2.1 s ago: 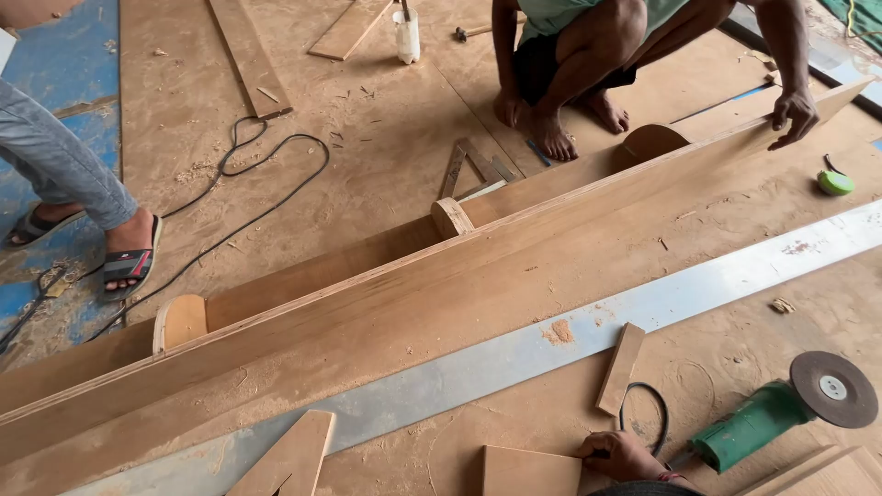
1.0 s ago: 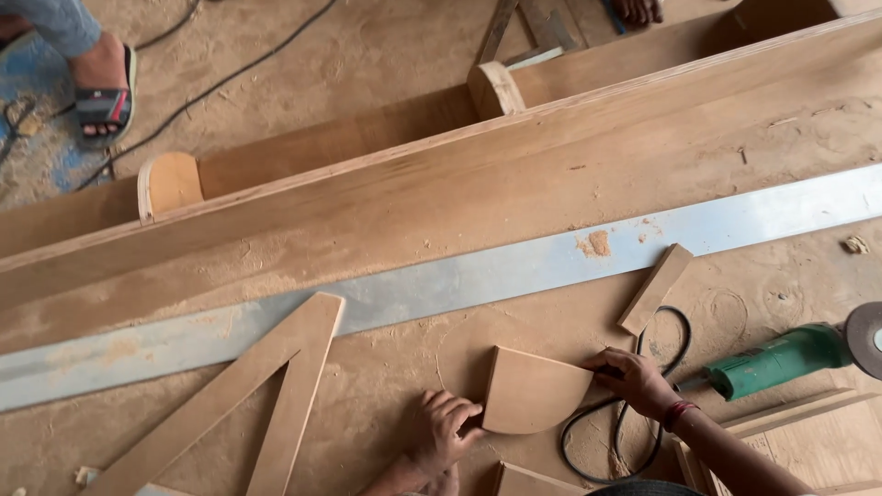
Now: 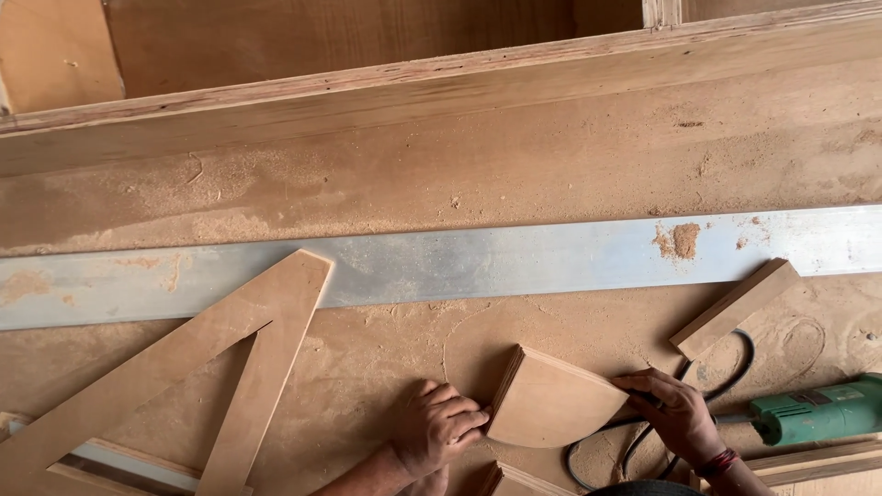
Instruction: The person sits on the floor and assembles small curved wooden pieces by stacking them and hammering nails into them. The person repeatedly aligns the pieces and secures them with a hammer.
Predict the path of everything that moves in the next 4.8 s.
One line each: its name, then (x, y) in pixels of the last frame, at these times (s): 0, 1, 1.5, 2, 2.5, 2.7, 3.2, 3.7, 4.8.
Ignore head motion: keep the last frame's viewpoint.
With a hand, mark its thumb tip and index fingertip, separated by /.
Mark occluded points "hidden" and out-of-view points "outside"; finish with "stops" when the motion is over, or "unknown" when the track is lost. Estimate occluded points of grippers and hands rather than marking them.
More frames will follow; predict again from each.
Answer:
left hand: (482, 432)/(483, 419) (484, 436)/(485, 412) (489, 440)/(485, 411) (489, 439)/(487, 418) (494, 458)/(486, 413) (512, 415)/(496, 391) (520, 404)/(507, 388) (516, 403)/(500, 394) (515, 400)/(520, 374)
right hand: (629, 399)/(619, 381) (641, 407)/(627, 386) (588, 391)/(582, 366) (589, 393)/(581, 373) (586, 391)/(579, 368) (585, 389)/(580, 368) (598, 388)/(599, 371) (621, 399)/(630, 377) (618, 394)/(626, 400)

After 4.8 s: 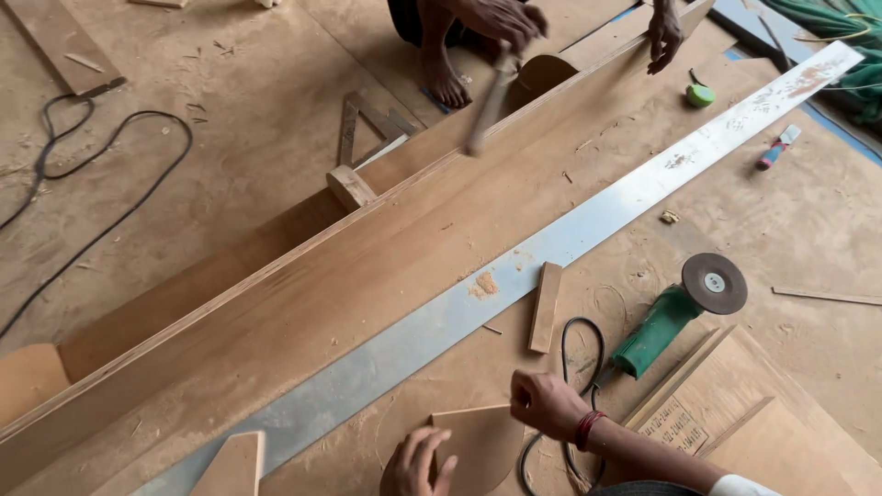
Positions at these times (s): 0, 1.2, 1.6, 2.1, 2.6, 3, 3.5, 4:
wooden-handled hammer: (489, 107) (582, 204) (602, 370) (584, 485) (548, 491) (536, 483) (540, 472) (525, 478)
stack of quarter-round plywood pieces: (480, 444) (471, 387) (482, 419) (481, 425) (479, 419) (476, 419) (475, 418) (481, 411)
left hand: (452, 459)/(444, 436) (454, 404)/(454, 397) (478, 428)/(476, 418) (471, 421)/(472, 415) (465, 414)/(471, 414) (463, 413)/(469, 415) (470, 429)/(469, 397) (468, 451)/(459, 380)
right hand: (516, 402)/(525, 403) (581, 289)/(580, 292) outside outside outside outside outside outside

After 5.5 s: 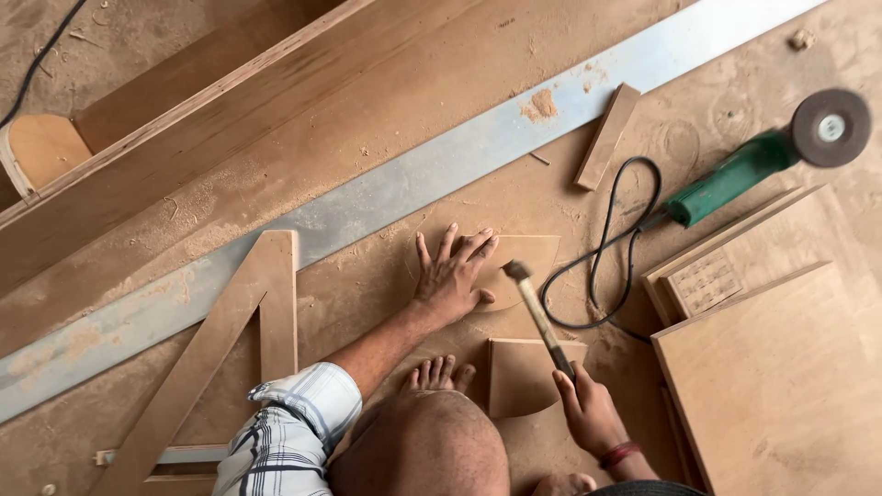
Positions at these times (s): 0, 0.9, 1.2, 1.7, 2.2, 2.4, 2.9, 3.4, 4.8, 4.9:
wooden-handled hammer: (539, 320) (692, 389) (557, 307) (548, 325) (549, 330) (548, 328) (547, 327) (542, 330) (545, 315) (549, 309)
stack of quarter-round plywood pieces: (507, 269) (505, 271) (500, 276) (506, 265) (505, 270) (494, 271) (488, 268) (493, 269) (512, 255) (515, 254)
left hand: (498, 303)/(491, 238) (492, 304)/(486, 230) (491, 306)/(485, 234) (493, 253)/(478, 233) (491, 249)/(467, 238) (475, 277)/(451, 242) (462, 305)/(445, 282) (461, 316)/(449, 321) (506, 231)/(499, 222) (498, 233)/(492, 222)
right hand: (563, 381)/(561, 352) (585, 410)/(562, 408) (565, 368)/(557, 382) (558, 377)/(556, 400) (556, 378)/(552, 399) (557, 379)/(555, 405) (555, 379)/(554, 406) (549, 377)/(547, 404) (558, 365)/(559, 388) (561, 363)/(561, 383)

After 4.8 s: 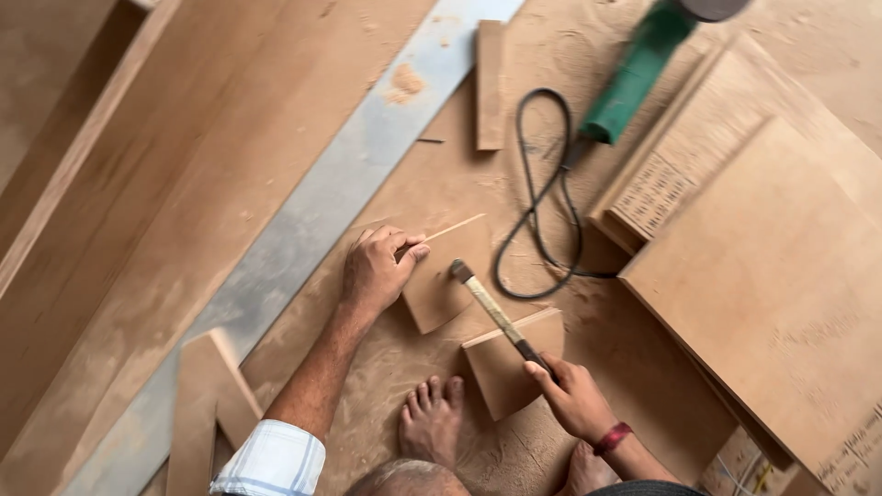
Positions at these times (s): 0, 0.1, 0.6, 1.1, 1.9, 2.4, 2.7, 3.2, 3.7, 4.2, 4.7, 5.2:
wooden-handled hammer: (499, 317) (498, 312) (476, 323) (490, 309) (519, 323) (488, 312) (488, 368) (542, 357) (579, 354) (602, 353) (610, 351) (610, 351)
left hand: (427, 252)/(418, 243) (420, 257)/(411, 246) (413, 277)/(408, 247) (410, 283)/(406, 251) (412, 289)/(405, 248) (413, 291)/(405, 251) (415, 294)/(408, 253) (415, 294)/(406, 256) (416, 298)/(407, 259) (433, 302)/(422, 242) (453, 322)/(446, 263) (458, 365)/(448, 331)
right hand: (527, 365)/(537, 383) (529, 365)/(537, 380) (516, 369)/(521, 372) (531, 360)/(530, 372) (539, 371)/(527, 381) (540, 355)/(544, 366) (550, 389)/(551, 370) (587, 417)/(562, 413) (577, 415)/(556, 409) (648, 406)/(657, 414) (611, 393)/(620, 357) (539, 344)/(554, 311)

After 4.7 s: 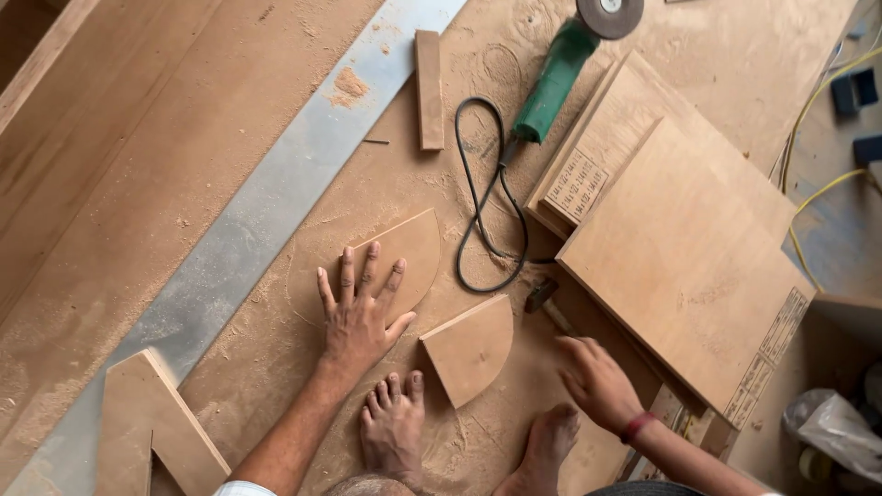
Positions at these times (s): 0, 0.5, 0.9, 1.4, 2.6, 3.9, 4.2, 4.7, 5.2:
stack of quarter-round plywood pieces: (471, 349) (461, 344) (462, 351) (458, 347) (460, 352) (367, 278) (364, 274) (366, 271) (371, 268)
left hand: (411, 319)/(399, 262) (419, 361)/(407, 329) (424, 379)/(406, 355) (428, 386)/(406, 348) (413, 381)/(404, 354) (364, 343)/(321, 295) (364, 340)/(326, 298) (356, 339)/(329, 303) (352, 339)/(335, 319)
right hand: (563, 368)/(568, 335) (494, 331)/(506, 298) (489, 336)/(500, 307) (488, 345)/(501, 308) (496, 332)/(502, 328) (409, 258)/(415, 238) (410, 255)/(412, 237) (409, 253)/(412, 237) (402, 250)/(413, 220)

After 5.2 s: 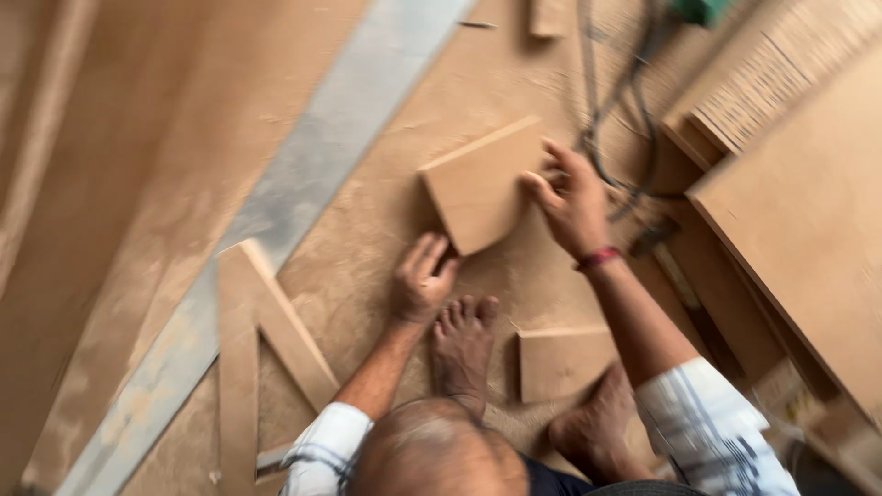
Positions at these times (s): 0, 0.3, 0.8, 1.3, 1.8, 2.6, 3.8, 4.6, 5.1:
stack of quarter-round plywood pieces: hidden (488, 202) (485, 201) (481, 206) (481, 206) (477, 205) (467, 200) (470, 199) (474, 195)
stack of quarter-round plywood pieces: (482, 186) (487, 195) (485, 197) (481, 204) (481, 203) (476, 203) (465, 204) (469, 202) (472, 198)
left hand: (457, 261)/(442, 238) (459, 264)/(444, 242) (458, 268)/(446, 251) (455, 276)/(442, 255) (458, 275)/(441, 252) (445, 286)/(429, 249) (407, 192)/(396, 175) (413, 188)/(399, 172) (420, 184)/(411, 168)
right hand: (528, 176)/(547, 140) (523, 185)/(543, 158) (514, 195)/(534, 172) (513, 201)/(530, 178) (515, 199)/(533, 171) (517, 196)/(539, 164) (510, 200)/(535, 176) (515, 201)/(537, 181) (515, 194)/(540, 170)

